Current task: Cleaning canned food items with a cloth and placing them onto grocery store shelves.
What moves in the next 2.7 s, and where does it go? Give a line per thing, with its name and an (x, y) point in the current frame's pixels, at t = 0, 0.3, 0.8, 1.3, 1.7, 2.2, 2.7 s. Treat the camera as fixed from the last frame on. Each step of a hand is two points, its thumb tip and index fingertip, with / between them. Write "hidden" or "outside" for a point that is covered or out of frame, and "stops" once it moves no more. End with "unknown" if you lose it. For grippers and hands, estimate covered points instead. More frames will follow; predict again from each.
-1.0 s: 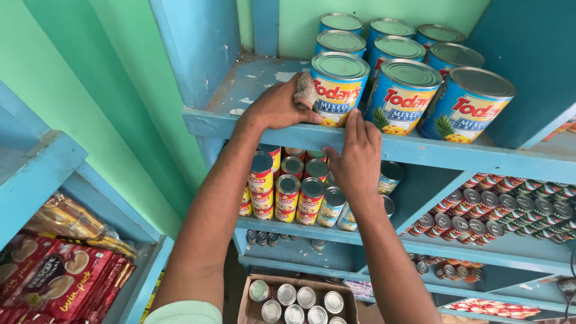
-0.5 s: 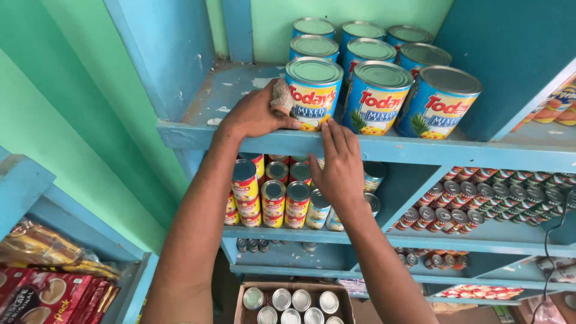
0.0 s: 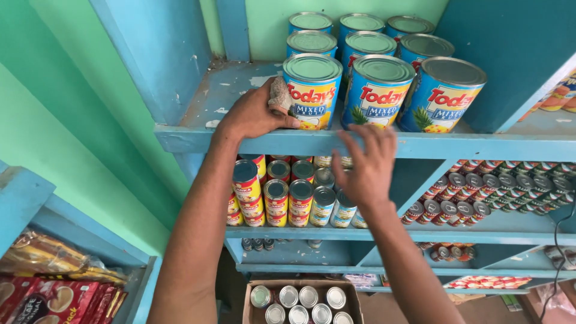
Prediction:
brownish-grey cleaning cloth: (279, 95) (282, 96) (282, 97) (322, 102) (358, 120) stops
left hand: (300, 126)/(287, 88) (300, 130)/(290, 92) (294, 131)/(290, 91) (333, 116)/(318, 83) (365, 125)/(340, 88) (365, 125)/(345, 96) (366, 124)/(346, 97)
right hand: (334, 149)/(338, 131) (367, 151)/(374, 131) (370, 150)/(379, 133) (364, 123)/(406, 82) (379, 128)/(401, 85) stops

